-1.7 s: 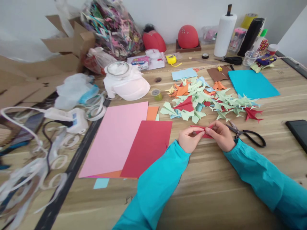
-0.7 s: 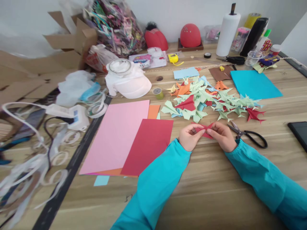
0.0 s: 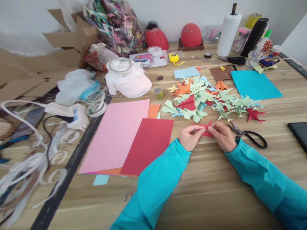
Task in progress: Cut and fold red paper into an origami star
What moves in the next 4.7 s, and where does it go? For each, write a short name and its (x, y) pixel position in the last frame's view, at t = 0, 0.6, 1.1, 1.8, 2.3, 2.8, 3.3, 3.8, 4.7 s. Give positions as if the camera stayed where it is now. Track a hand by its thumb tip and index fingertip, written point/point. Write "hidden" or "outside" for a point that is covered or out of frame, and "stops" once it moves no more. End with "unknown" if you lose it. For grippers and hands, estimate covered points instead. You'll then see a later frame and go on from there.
folded red paper origami star: (206, 130) (206, 130) (206, 130) (205, 130) (205, 130) (205, 131) (205, 131) (205, 131) (201, 125)
left hand: (206, 129)/(205, 128) (207, 130)/(205, 129) (207, 130)/(206, 129) (208, 131)/(204, 125) (207, 130)/(204, 126) (207, 130)/(204, 126) (207, 131)/(204, 126) (206, 130)/(203, 125) (205, 128)/(201, 120)
right hand: (209, 127)/(209, 131) (208, 128)/(209, 133) (208, 128)/(211, 134) (208, 128)/(210, 133) (207, 129)/(212, 134) (208, 129)/(211, 135) (207, 130)/(211, 135) (208, 129)/(210, 135) (206, 133)/(205, 132)

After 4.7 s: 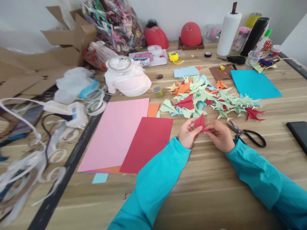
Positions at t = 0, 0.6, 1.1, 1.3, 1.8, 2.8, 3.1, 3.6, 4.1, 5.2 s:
folded red paper origami star: (201, 124) (201, 124) (203, 126) (203, 126) (204, 126) (205, 126) (203, 125) (203, 125) (207, 121) (209, 127)
left hand: (204, 127)/(200, 119) (206, 128)/(202, 124) (209, 131)/(203, 126) (210, 133)/(203, 126) (211, 134)/(204, 124) (204, 126)/(203, 125) (202, 125)/(201, 123) (203, 125)/(203, 125) (203, 129)/(207, 123) (207, 128)/(208, 126)
right hand: (205, 132)/(204, 131) (207, 130)/(206, 132) (207, 128)/(208, 134) (207, 129)/(209, 133) (207, 129)/(209, 133) (208, 127)/(208, 131) (205, 132)/(208, 128) (207, 129)/(210, 126) (210, 126)/(212, 124) (209, 126)/(211, 125)

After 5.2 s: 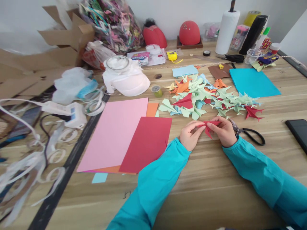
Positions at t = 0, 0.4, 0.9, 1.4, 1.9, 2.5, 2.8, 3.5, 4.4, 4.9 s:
folded red paper origami star: (208, 126) (208, 127) (205, 130) stops
left hand: (205, 127)/(207, 125) (205, 126)/(204, 125) (204, 124)/(200, 126) (204, 124)/(201, 126) (205, 125)/(204, 129) (205, 125)/(203, 130) (205, 126)/(202, 130) (204, 125)/(202, 131) (205, 125)/(203, 131) (206, 126)/(202, 133)
right hand: (208, 124)/(210, 124) (206, 126)/(209, 125) (204, 130)/(206, 129) (203, 132)/(207, 129) (205, 130)/(208, 127) (204, 130)/(208, 127) (204, 130)/(208, 127) (205, 130)/(207, 127) (203, 132)/(205, 133) (202, 134)/(207, 138)

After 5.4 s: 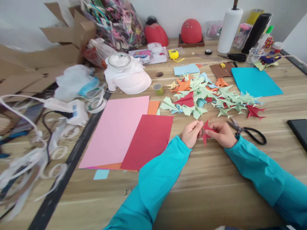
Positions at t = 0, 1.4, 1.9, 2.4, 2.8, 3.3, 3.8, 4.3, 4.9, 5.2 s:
folded red paper origami star: (206, 130) (205, 136) (204, 136) (206, 134) (207, 126) (205, 125) (206, 122) (205, 122) (205, 119) (205, 117)
left hand: (205, 122)/(202, 132) (205, 122)/(202, 135) (202, 119)/(202, 129) (209, 125)/(202, 132) (207, 123)/(203, 129) (204, 122)/(199, 128) (208, 126)/(204, 132) (207, 124)/(203, 131) (205, 123)/(203, 114) (207, 126)/(210, 121)
right hand: (204, 131)/(208, 136) (203, 139)/(207, 142) (203, 138)/(207, 141) (204, 135)/(206, 138) (210, 123)/(214, 126) (208, 127)/(208, 131) (208, 126)/(211, 133) (206, 127)/(212, 134) (211, 121)/(210, 125) (210, 122)/(209, 123)

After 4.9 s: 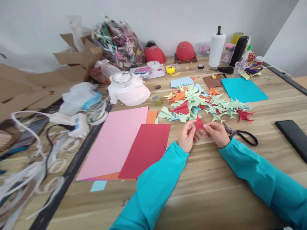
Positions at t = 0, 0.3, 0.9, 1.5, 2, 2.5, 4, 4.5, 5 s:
folded red paper origami star: (199, 124) (199, 123) (196, 122) (193, 125) (192, 127) (194, 127) (196, 127) stops
left hand: (198, 128)/(196, 120) (201, 131)/(203, 126) (199, 129)/(200, 123) (199, 130)/(196, 125) (201, 132)/(194, 128) (201, 133)/(196, 130) (201, 132)/(197, 130) (196, 132)/(199, 129) (197, 130)/(200, 128)
right hand: (204, 125)/(204, 130) (203, 126)/(202, 128) (207, 122)/(203, 123) (199, 135)/(199, 135) (199, 134)/(200, 134) (200, 129)/(199, 131) (200, 129)/(200, 131) (200, 132)/(202, 125) (200, 131)/(201, 130)

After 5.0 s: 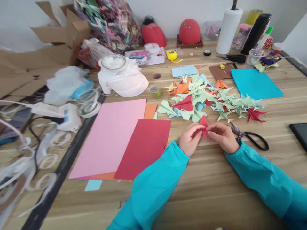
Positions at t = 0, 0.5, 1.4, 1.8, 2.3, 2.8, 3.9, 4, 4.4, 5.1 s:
left hand: (202, 131)/(206, 129) (202, 131)/(206, 128) (203, 132)/(205, 130) (204, 131)/(204, 128) (203, 130)/(203, 128) (206, 132)/(197, 129) (205, 132)/(201, 129) (206, 132)/(201, 129) (207, 133)/(202, 129) (207, 134)/(203, 129)
right hand: (206, 132)/(207, 131) (206, 134)/(205, 131) (207, 134)/(209, 131) (206, 135)/(207, 128) (208, 133)/(206, 131) (206, 132)/(208, 130) (206, 132)/(205, 135) (206, 132)/(206, 136) (207, 132)/(206, 137) (207, 131)/(208, 139)

